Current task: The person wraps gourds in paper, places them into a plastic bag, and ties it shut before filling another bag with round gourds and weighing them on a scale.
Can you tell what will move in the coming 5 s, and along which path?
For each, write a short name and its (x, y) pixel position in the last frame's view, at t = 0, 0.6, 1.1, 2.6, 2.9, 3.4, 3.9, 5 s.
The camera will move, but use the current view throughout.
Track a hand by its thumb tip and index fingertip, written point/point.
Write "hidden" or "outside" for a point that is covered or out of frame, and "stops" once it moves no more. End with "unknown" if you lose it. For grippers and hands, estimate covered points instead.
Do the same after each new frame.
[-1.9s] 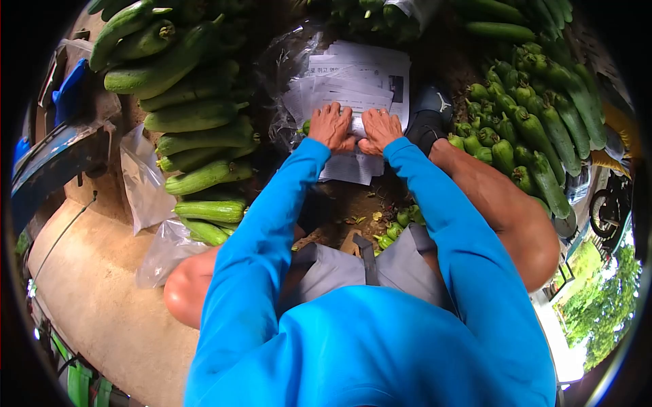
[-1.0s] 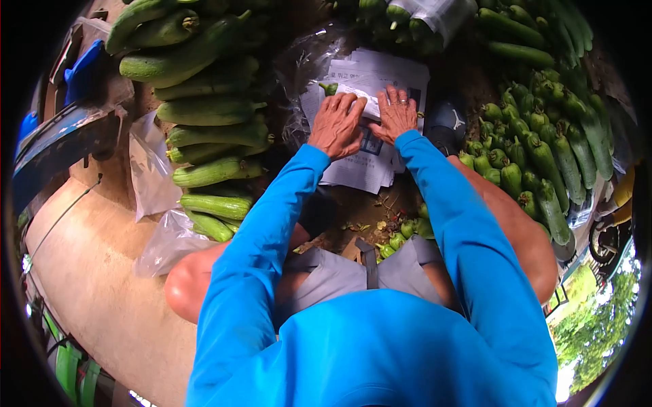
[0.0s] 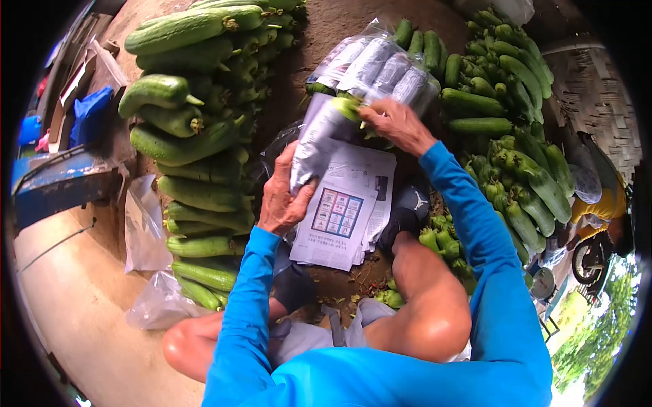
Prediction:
paper-wrapped green gourd: (320, 142) (339, 138) (349, 122) (375, 83) (383, 91) stops
clear plastic bag of wrapped gourds: (375, 73) (375, 73) (371, 78) (372, 74) (377, 75) (380, 81) (379, 87) (372, 93)
left hand: (314, 179)/(297, 141) (337, 141)/(335, 147) (348, 106)/(356, 122) (362, 72)/(360, 92) (341, 82)/(331, 75) (339, 84)/(342, 68) (343, 90)/(333, 84) (335, 105)/(324, 107)
right hand: (361, 123)/(357, 116) (375, 81)/(381, 90) (383, 77)/(386, 86) (381, 87)/(386, 92) (392, 112)/(399, 104) (401, 131)/(407, 122) (408, 135)/(417, 140) (429, 142)/(424, 147)

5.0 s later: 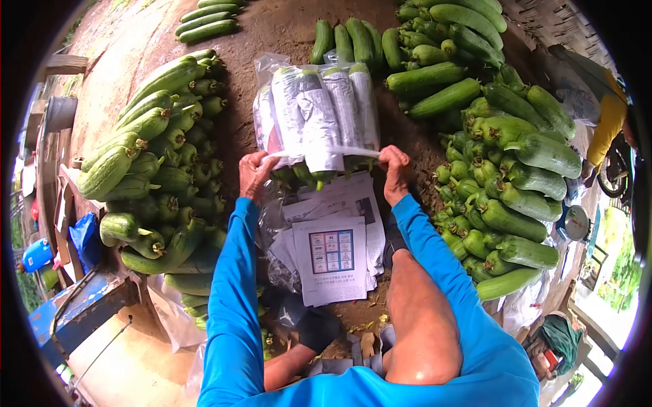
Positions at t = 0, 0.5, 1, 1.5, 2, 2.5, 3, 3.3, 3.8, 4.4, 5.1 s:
paper-wrapped green gourd: (320, 130) (315, 91) (293, 75) (287, 53) (303, 43) (301, 41) (300, 39) hidden hidden hidden hidden
clear plastic bag of wrapped gourds: (317, 117) (313, 127) (295, 121) (281, 101) (300, 79) (319, 77) (299, 82) (308, 73) (325, 74) (297, 78) (303, 133)
left hand: (276, 157)/(269, 161) (249, 113)/(246, 128) (210, 84)/(218, 91) (191, 74)/(212, 64) (217, 51)/(230, 47) (203, 84)/(207, 85) (172, 73)/(183, 79) (201, 98)/(206, 84) (223, 79)/(225, 64) (213, 84)/(218, 75) (145, 137)/(152, 128)
right hand: (385, 154)/(384, 159) (393, 89)/(405, 97) (384, 42)/(409, 50) (400, 13)/(419, 24) (393, 3)/(405, 9) (386, 45)/(388, 67) (387, 41)/(385, 62) (372, 52)/(374, 70) (395, 41)/(391, 48) (392, 41)/(385, 44) (449, 75)/(438, 97)

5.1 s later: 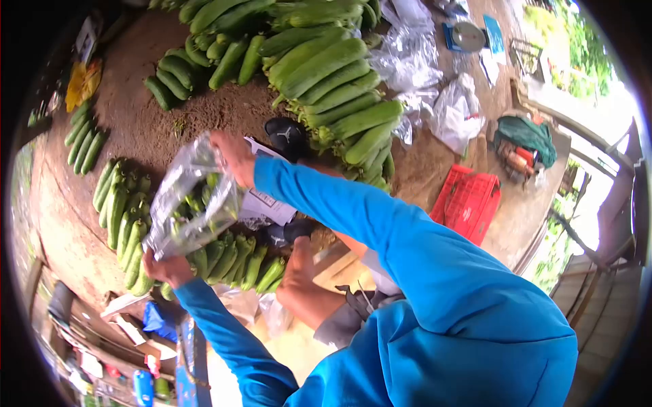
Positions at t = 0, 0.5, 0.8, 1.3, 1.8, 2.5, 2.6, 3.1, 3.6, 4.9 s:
clear plastic bag of wrapped gourds: (196, 198) (257, 265) (267, 333) (296, 370) (437, 295) (576, 188) (590, 184) (589, 123) (571, 85) (531, 51)
left hand: (158, 243)/(153, 238) (211, 304)/(209, 303) (219, 357)/(213, 354) (204, 396)/(216, 384) (388, 335)/(388, 323) (588, 177)/(588, 181) (603, 169)/(604, 176) (593, 102)/(592, 106) (571, 63)/(571, 65) (535, 42)/(531, 42)
right hand: (210, 137)/(215, 148) (289, 221)/(289, 236) (306, 290)/(310, 302) (357, 334)/(357, 343) (469, 253)/(467, 263) (568, 185)/(568, 190) (580, 179)/(580, 184) (585, 132)/(586, 135) (569, 85)/(570, 86) (545, 46)/(547, 52)

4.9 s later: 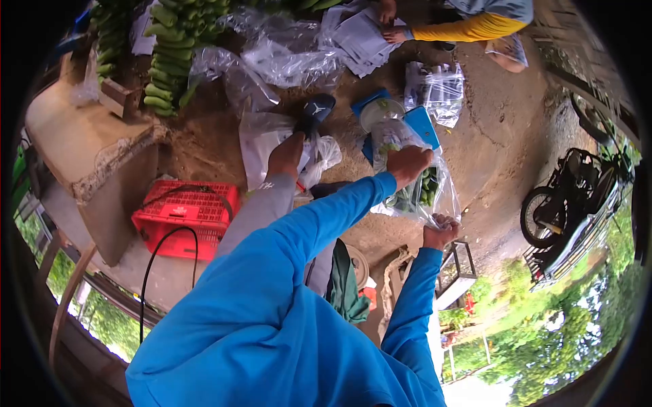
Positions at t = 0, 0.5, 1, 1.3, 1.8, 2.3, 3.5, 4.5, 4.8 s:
paper-wrapped green gourd: hidden hidden hidden hidden hidden hidden (427, 178) (323, 160) (210, 114)
clear plastic bag of wrapped gourds: (411, 175) (402, 162) (401, 162) (404, 168) (413, 176) (427, 187) (434, 198) (403, 174) (396, 173)
left hand: (426, 160)/(421, 156) (422, 160)/(412, 158) (409, 156)/(395, 157) (399, 143)/(391, 149) (412, 194)/(411, 188) (428, 190)/(433, 163) (439, 180)/(427, 154) (278, 169)/(279, 167) (192, 126)/(196, 133)
right hand: (455, 216)/(448, 223) (448, 207)/(441, 207) (440, 210)/(435, 206) (441, 215)/(436, 213) (438, 216)/(431, 213) (443, 209)/(442, 204) (458, 195)/(452, 192) (456, 197)/(449, 194) (450, 193)/(448, 203)

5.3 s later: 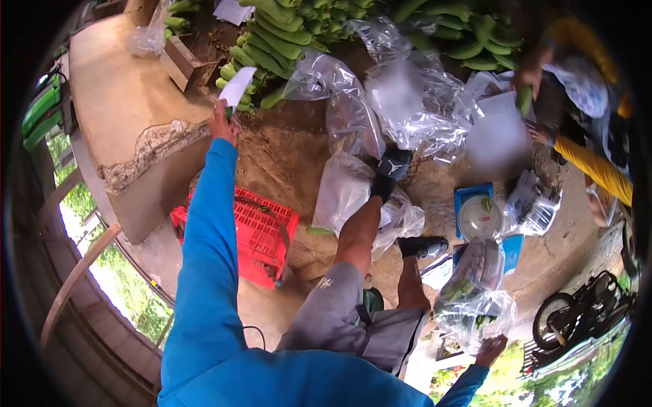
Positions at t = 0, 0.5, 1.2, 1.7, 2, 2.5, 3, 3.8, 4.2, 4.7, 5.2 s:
paper-wrapped green gourd: (235, 90) (218, 67) (244, 65) stops
clear plastic bag of wrapped gourds: (475, 295) (477, 293) (476, 294) (472, 294) (469, 293) (465, 292) (482, 319) (436, 383) (385, 355) (397, 317) (405, 302)
left hand: (222, 97)/(226, 102) (213, 71)/(218, 78) (258, 77)/(239, 74) (396, 216)/(396, 211) (447, 266)/(444, 257) (448, 279)/(444, 260) (454, 296)/(447, 299) (399, 396)/(391, 393) (359, 354)/(353, 355) (393, 305)/(394, 306) (408, 298)/(411, 298)
right hand: (503, 333)/(500, 336) (503, 341)/(499, 346) (502, 347)/(499, 350) (500, 342)/(496, 350) (497, 343)/(494, 349) (487, 349)/(483, 352) (481, 348)/(476, 352) (444, 385)/(439, 389) (402, 361)/(404, 353) (406, 326)/(396, 330) (398, 314)/(404, 305)

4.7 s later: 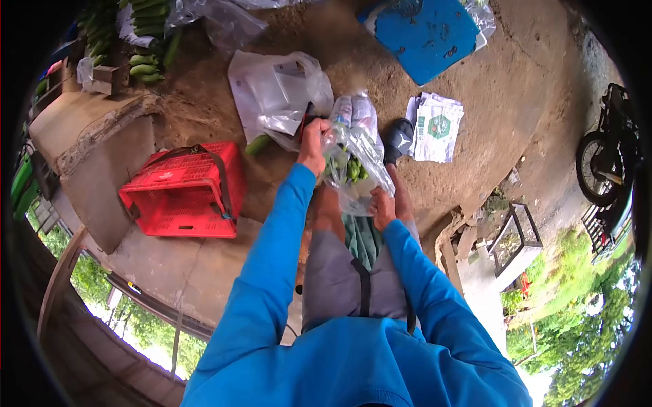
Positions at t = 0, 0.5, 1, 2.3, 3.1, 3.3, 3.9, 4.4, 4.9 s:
clear plastic bag of wrapped gourds: (354, 151) (367, 141) (358, 139) (355, 135) (354, 139) (347, 143) (350, 141) (346, 138) (348, 132)
left hand: (324, 121)/(327, 124) (359, 124)/(364, 122) (360, 116)/(362, 123) (360, 145)/(342, 136) (342, 158)/(339, 157) (308, 182)/(310, 181) (325, 158)/(322, 157) (330, 183)/(335, 161) (305, 166)/(310, 157)
right hand: (388, 171)/(377, 185) (376, 171)/(380, 161) (385, 153)/(378, 157) (385, 146)/(380, 148) (393, 143)/(388, 144) (397, 147)/(392, 148) (374, 165)/(377, 136) (393, 175)/(384, 166) (396, 162)/(395, 159)

